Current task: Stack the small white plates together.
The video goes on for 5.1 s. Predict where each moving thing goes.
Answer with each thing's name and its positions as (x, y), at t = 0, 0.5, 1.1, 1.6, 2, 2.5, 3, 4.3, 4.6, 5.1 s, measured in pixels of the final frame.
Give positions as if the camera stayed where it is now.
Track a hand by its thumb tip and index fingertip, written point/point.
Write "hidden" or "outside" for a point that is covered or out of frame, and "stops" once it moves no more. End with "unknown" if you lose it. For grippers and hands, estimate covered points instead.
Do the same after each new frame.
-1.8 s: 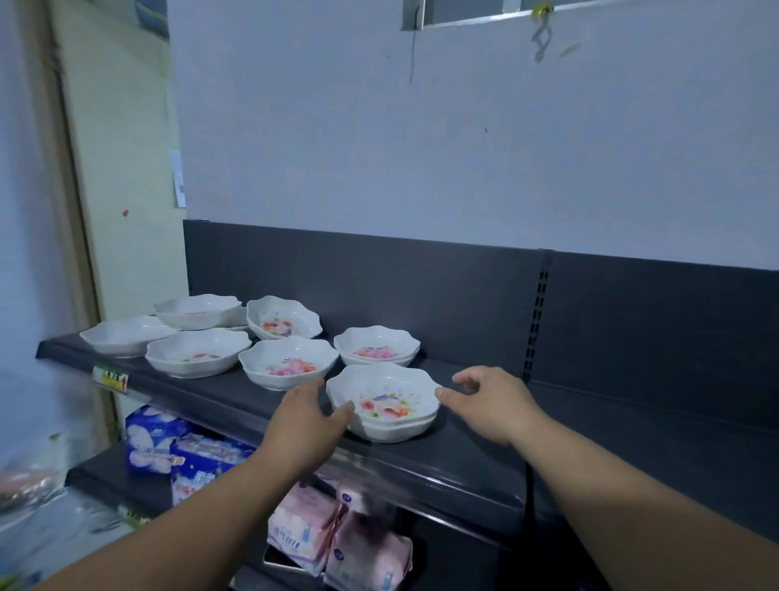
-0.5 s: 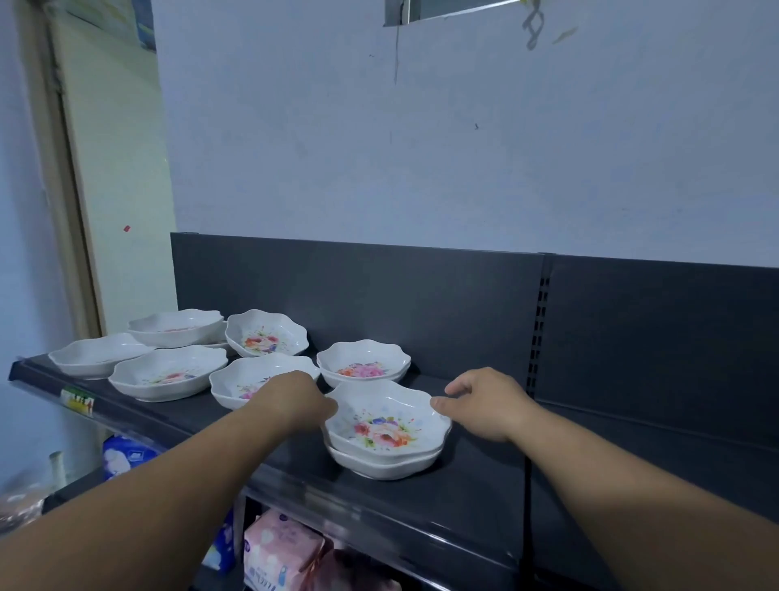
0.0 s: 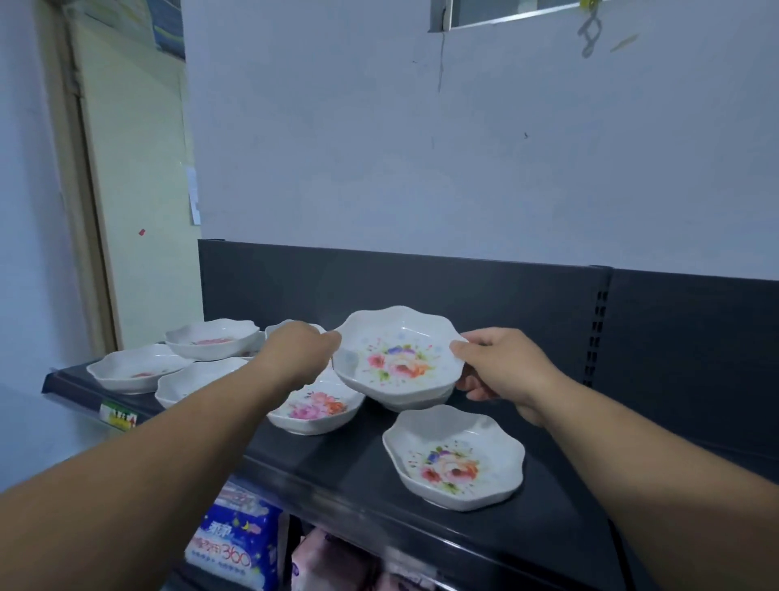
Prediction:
white scalloped floral plate: (398, 358) (321, 370) (298, 389) (297, 389) (304, 404) stops
white scalloped floral plate: (453, 458) (453, 458) (453, 458) (453, 458) (453, 458) (435, 418) (313, 362) (307, 389) stops
left hand: (327, 336)/(320, 358) (305, 374)/(294, 346) (298, 405)/(290, 399) (301, 406)/(301, 407) (387, 414)/(382, 405) (399, 396)/(383, 377) (301, 364)/(284, 353) (393, 369)/(401, 355) (429, 385)/(428, 392) (430, 390)/(437, 396)
right hand: (456, 347)/(448, 348) (384, 357)/(378, 336) (360, 382)/(359, 374) (359, 383)/(377, 367) (454, 400)/(463, 382) (490, 413)/(485, 411) (315, 381)/(352, 344) (439, 399)/(449, 375) (460, 403)/(465, 379) (474, 403)/(478, 379)

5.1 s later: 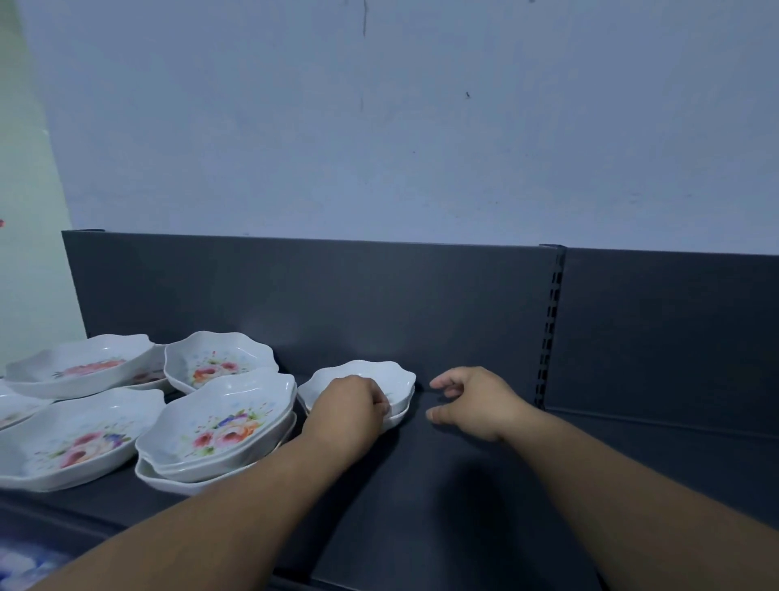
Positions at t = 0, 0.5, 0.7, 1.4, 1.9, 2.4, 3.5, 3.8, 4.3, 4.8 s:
white plate with pink flowers: (359, 386) (379, 362) (348, 341) (213, 398) (221, 412) (220, 423) (220, 423) (220, 423) (220, 423) hidden
white scalloped floral plate: (389, 418) (389, 418) (389, 418) (389, 418) (389, 418) (376, 399) (381, 360) (308, 342) (232, 391) (240, 402)
left hand: (374, 406)/(382, 414) (383, 374)/(387, 381) (350, 351)/(352, 350) (183, 422)/(173, 374) (198, 434)/(148, 458) (336, 408)/(337, 378) (382, 398)/(383, 389) (266, 328)/(265, 314) (166, 389)/(174, 366) (177, 405)/(185, 381)
right hand: (426, 416)/(429, 385) (419, 346)/(426, 327) (394, 326)/(397, 304) (251, 368)/(265, 344) (280, 386)/(286, 387) (382, 399)/(390, 374) (439, 364)/(431, 346) (371, 344)/(358, 343) (272, 377)/(259, 380) (257, 385)/(272, 359)

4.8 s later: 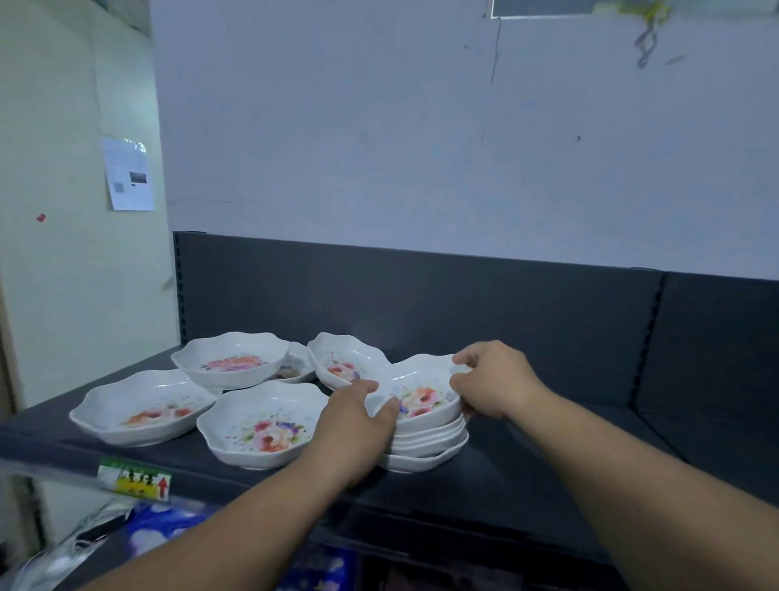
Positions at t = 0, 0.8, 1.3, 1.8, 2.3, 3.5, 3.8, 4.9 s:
white scalloped floral plate: (416, 394) (441, 391) (444, 398) (444, 398) (444, 398) (444, 398) hidden hidden
white scalloped floral plate: (264, 425) (264, 425) (264, 425) (270, 426) (291, 414) (433, 385) (446, 386) (438, 399)
left hand: (395, 392)/(376, 373) (417, 392)/(390, 371) (293, 384)/(282, 357) (254, 433)/(234, 394) (274, 428)/(243, 377) (438, 383)/(386, 351) (428, 371)/(385, 349) (334, 330)/(323, 307)
right hand: (458, 376)/(450, 356) (485, 370)/(480, 360) (370, 366)/(367, 354) (309, 422)/(321, 396) (346, 424)/(339, 399) (491, 378)/(483, 391) (505, 355)/(492, 362) (377, 333)/(381, 310)

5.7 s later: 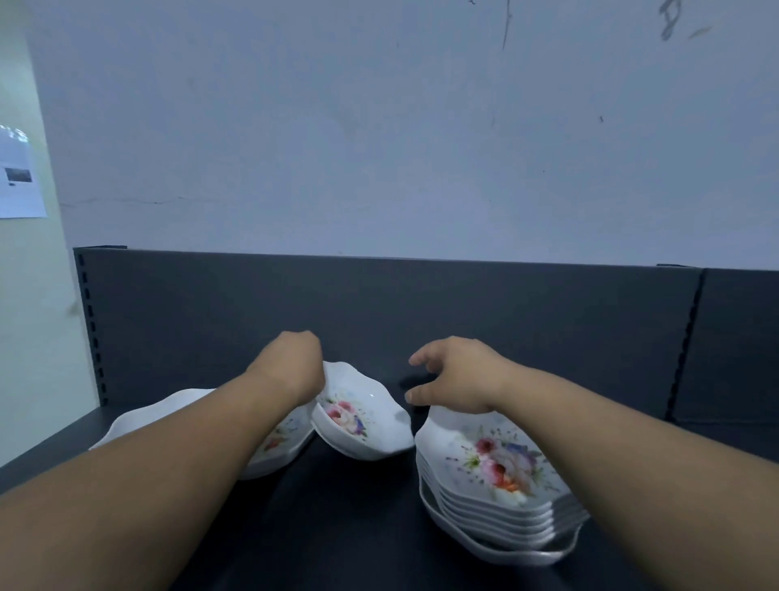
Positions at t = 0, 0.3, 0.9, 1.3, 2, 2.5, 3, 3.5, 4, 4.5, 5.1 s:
white scalloped floral plate: (360, 412) (353, 343) (505, 385) (505, 442) (524, 444) (505, 458) (505, 458) (505, 458) (505, 458) (505, 458) hidden
white plate with pink flowers: (152, 416) (152, 416) (152, 416) (152, 416) (152, 416) (152, 416) (192, 440) (203, 419) (386, 355) (491, 418) (490, 430)
left hand: (293, 369)/(302, 380) (284, 307)/(294, 301) (420, 357)/(427, 378) (429, 411)/(435, 454) (461, 428)/(451, 462) (258, 436)/(248, 420) (95, 442)/(68, 410) (149, 426)/(130, 391) (348, 384)/(324, 338) (453, 436)/(427, 406) (435, 425)/(406, 397)
right hand: (405, 392)/(407, 356) (406, 361)/(414, 310) (569, 439)/(543, 393) (574, 488)/(577, 443) (607, 476)/(574, 400) (425, 458)/(419, 385) (220, 454)/(262, 394) (210, 451)/(253, 400) (429, 385)/(455, 329) (564, 444)/(565, 405) (543, 415)/(544, 392)

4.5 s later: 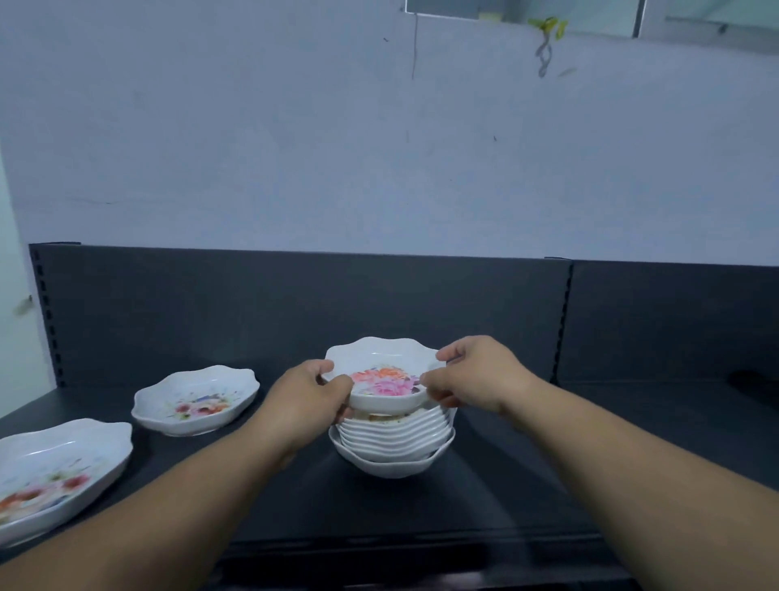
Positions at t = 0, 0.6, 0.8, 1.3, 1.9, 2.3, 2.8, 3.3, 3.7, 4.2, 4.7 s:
white plate with pink flowers: (385, 374) (381, 382) (369, 382) (392, 399) stops
white scalloped floral plate: (51, 480) (51, 480) (51, 480) (51, 480) (34, 474) (172, 370) (365, 349) (387, 370) (386, 370) (390, 383) (390, 383)
left hand: (344, 382)/(334, 366) (331, 374)/(317, 358) (284, 390)/(275, 365) (20, 443)/(16, 412) outside (124, 359)/(104, 331) (355, 342)/(310, 313) (392, 387)/(353, 362) (396, 397)/(357, 376) (278, 356)/(261, 343) (136, 383)/(123, 367)
right hand: (426, 385)/(437, 361) (409, 364)/(417, 350) (352, 366)/(357, 353) (136, 436)/(163, 401) (66, 476)/(116, 417) (170, 375)/(232, 332) (371, 336)/(409, 338) (401, 365)/(426, 379) (404, 343)/(429, 358) (306, 310)/(325, 320) (185, 350)/(208, 349)

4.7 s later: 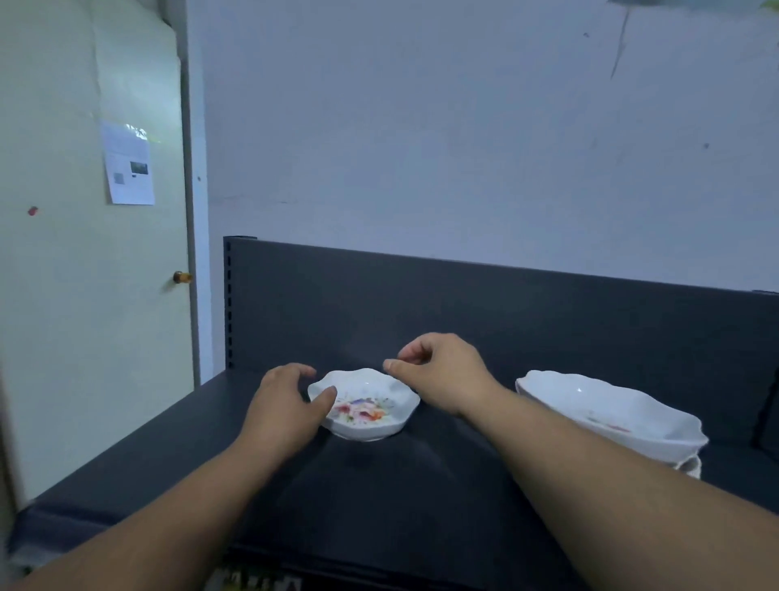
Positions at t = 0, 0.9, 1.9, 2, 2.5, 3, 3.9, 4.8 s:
white scalloped floral plate: (611, 417) (611, 417) (611, 417) (611, 417) (611, 417) (611, 417) (609, 438) (607, 438)
white scalloped floral plate: (363, 405) (367, 376) (637, 393) (637, 399) (642, 408) (659, 412) (644, 409) (642, 407)
left hand: (330, 384)/(312, 365) (357, 364)/(323, 336) (688, 417)/(559, 328) (685, 433)/(557, 338) (695, 464)/(564, 359) (683, 451)/(546, 373) (659, 426)/(564, 375) (657, 454)/(559, 387)
right hand: (385, 358)/(398, 358) (378, 373)/(409, 351) (693, 381)/(680, 366) (692, 389)/(680, 375) (713, 413)/(688, 391) (741, 453)/(713, 378) (691, 442)/(671, 387) (696, 432)/(674, 372)

